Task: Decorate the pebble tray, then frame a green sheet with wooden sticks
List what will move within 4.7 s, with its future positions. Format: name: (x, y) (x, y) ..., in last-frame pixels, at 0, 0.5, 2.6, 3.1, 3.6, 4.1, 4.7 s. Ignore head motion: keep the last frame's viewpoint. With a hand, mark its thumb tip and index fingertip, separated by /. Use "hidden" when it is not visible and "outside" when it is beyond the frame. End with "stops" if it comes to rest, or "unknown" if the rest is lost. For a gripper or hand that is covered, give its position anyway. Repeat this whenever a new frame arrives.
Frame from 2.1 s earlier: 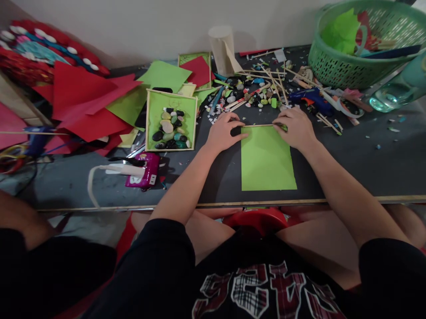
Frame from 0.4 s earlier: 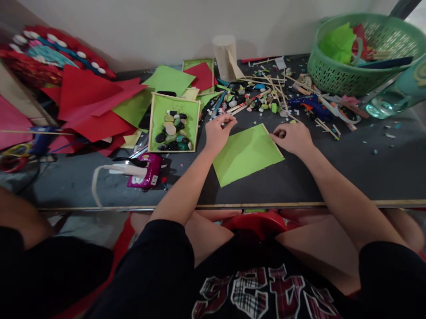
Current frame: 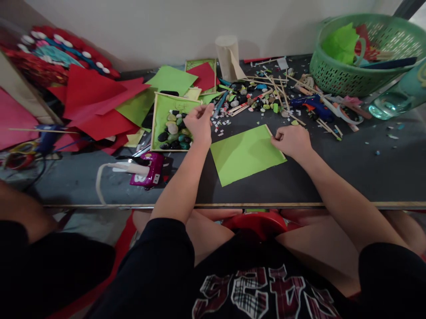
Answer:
green paper sheet: (247, 154) (244, 157) (256, 157) stops
short wooden stick: (276, 143) (274, 149) (285, 154) stops
long wooden stick: hidden hidden hidden (249, 118) (257, 122) (261, 117) (247, 120)
left hand: (209, 97)/(211, 107) (214, 101)/(215, 107) (268, 161)/(276, 146) (241, 118)/(232, 103) (238, 114)/(241, 118) (237, 111)/(239, 119) (242, 117)/(246, 116)
right hand: (274, 139)/(276, 142) (270, 140)/(273, 141) (286, 63)/(301, 35) (262, 121)/(263, 126) (266, 126)/(263, 126) (279, 116)/(272, 103) (271, 122)/(268, 121)

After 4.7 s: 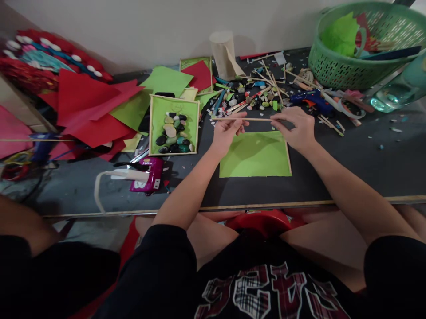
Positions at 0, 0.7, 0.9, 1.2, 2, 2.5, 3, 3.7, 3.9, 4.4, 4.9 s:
long wooden stick: (246, 119) (243, 115) (236, 121) (236, 125) (241, 130) (235, 119) (237, 120) (256, 131) (260, 136) (265, 126) (259, 130)
left hand: (241, 116)/(245, 114) (237, 110)/(241, 114) (246, 118)/(248, 119) (250, 124)/(252, 123) (255, 127)/(258, 125) (242, 112)/(245, 118) (244, 114)/(247, 122) (260, 129)/(263, 137) (269, 141)/(266, 149) (258, 126)/(257, 124) (258, 128)/(257, 132)
right hand: (271, 120)/(268, 119) (273, 117)/(271, 116) (269, 123)/(267, 125) (272, 125)/(266, 125) (277, 122)/(276, 122) (288, 104)/(282, 112) (277, 113)/(280, 113) (269, 117)/(266, 116) (258, 130)/(251, 134) (261, 127)/(263, 129) (256, 133)/(256, 133)

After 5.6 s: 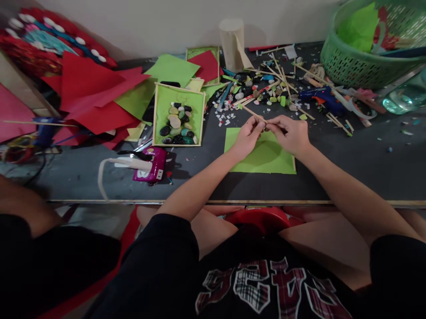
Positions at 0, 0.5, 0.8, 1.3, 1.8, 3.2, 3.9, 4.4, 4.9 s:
long wooden stick: (266, 123) (264, 124) (263, 123) (279, 115) (268, 120) (279, 113) (271, 111) (283, 133) (285, 141)
blue hot glue gun: (322, 97) (322, 97) (322, 97) (322, 97) (322, 97) (322, 97) (322, 97) (323, 97) (343, 80)
left hand: (266, 118)/(262, 127) (264, 119)/(263, 125) (263, 117)/(262, 124) (249, 106)/(248, 125) (251, 108)/(247, 111) (238, 112)/(240, 110) (245, 116)/(248, 118) (261, 138)/(260, 140) (267, 144)/(266, 143)
right hand: (267, 125)/(263, 125) (265, 127)/(264, 127) (265, 126)/(264, 126) (278, 118)/(276, 117) (272, 125)/(271, 124) (280, 116)/(278, 116) (302, 105)/(294, 105) (321, 105)/(334, 98) (333, 94)/(336, 94)

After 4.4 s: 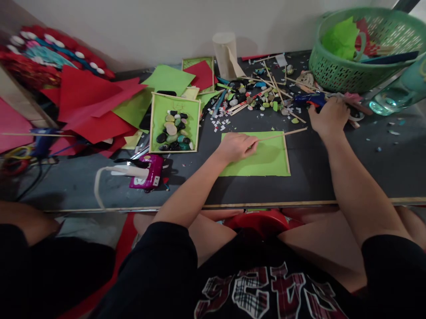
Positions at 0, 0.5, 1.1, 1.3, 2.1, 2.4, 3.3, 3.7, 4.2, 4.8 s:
long wooden stick: (276, 136) (279, 144) (273, 151) (273, 149) (277, 151) (278, 154) (271, 155) (271, 155) (277, 154) (277, 153)
blue hot glue gun: (313, 101) (330, 85) (302, 104) (304, 103) (319, 85) (251, 95) (237, 112) (237, 112) (275, 91) (281, 102)
left hand: (255, 142)/(255, 143) (261, 147)/(261, 147) (262, 151)/(261, 151) (262, 151)/(261, 151) (266, 153)/(263, 152) stops
right hand: (312, 108)/(325, 101) (323, 98)/(325, 98) (304, 115)/(307, 100) (306, 115)/(307, 100) (310, 101)/(325, 84) (257, 109)/(258, 99) (245, 118)/(241, 110) (245, 119)/(242, 111) (275, 99)/(281, 86) (279, 109)/(287, 101)

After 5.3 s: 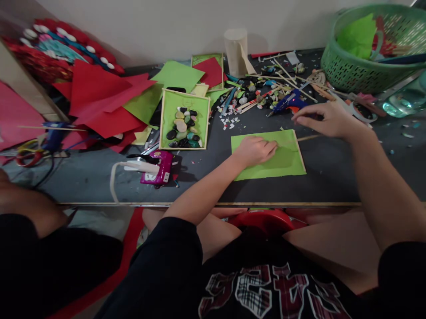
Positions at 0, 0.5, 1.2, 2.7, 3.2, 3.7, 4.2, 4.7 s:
long wooden stick: (288, 143) (282, 107) (264, 130) (269, 133) stops
left hand: (276, 146)/(271, 146) (281, 151)/(288, 140) (292, 170)/(296, 143) (266, 132)/(267, 127) (266, 133)/(265, 135) (265, 132)/(266, 135) (267, 132)/(269, 131) (269, 137)/(270, 137)
right hand: (297, 119)/(293, 122) (314, 103)/(308, 102) (289, 123)/(283, 124) (300, 127)/(303, 131) (289, 142)/(297, 143) (290, 142)/(299, 142) (300, 128)/(295, 127) (298, 128)/(292, 127)

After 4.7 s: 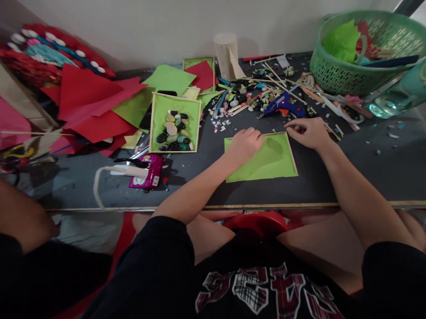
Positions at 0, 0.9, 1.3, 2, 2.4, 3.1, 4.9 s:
green paper sheet: (261, 158) (252, 154) (253, 153) (259, 161) stops
short wooden stick: (292, 153) (264, 179) (264, 177) (261, 191) stops
long wooden stick: (262, 134) (272, 144) (272, 141) (281, 158) stops
blue hot glue gun: (282, 105) (282, 105) (285, 106) (301, 91) (306, 91) (291, 96) hidden
left hand: (259, 138)/(261, 139) (239, 168)/(257, 166) (249, 155)/(252, 135) (250, 171)/(269, 152) (247, 115)/(249, 114) (265, 122)/(261, 120) unknown
right hand: (287, 130)/(283, 129) (292, 124)/(287, 125) (294, 118)/(299, 104) (298, 108)/(308, 95) (301, 110)/(314, 95) (286, 112)/(295, 98) unknown

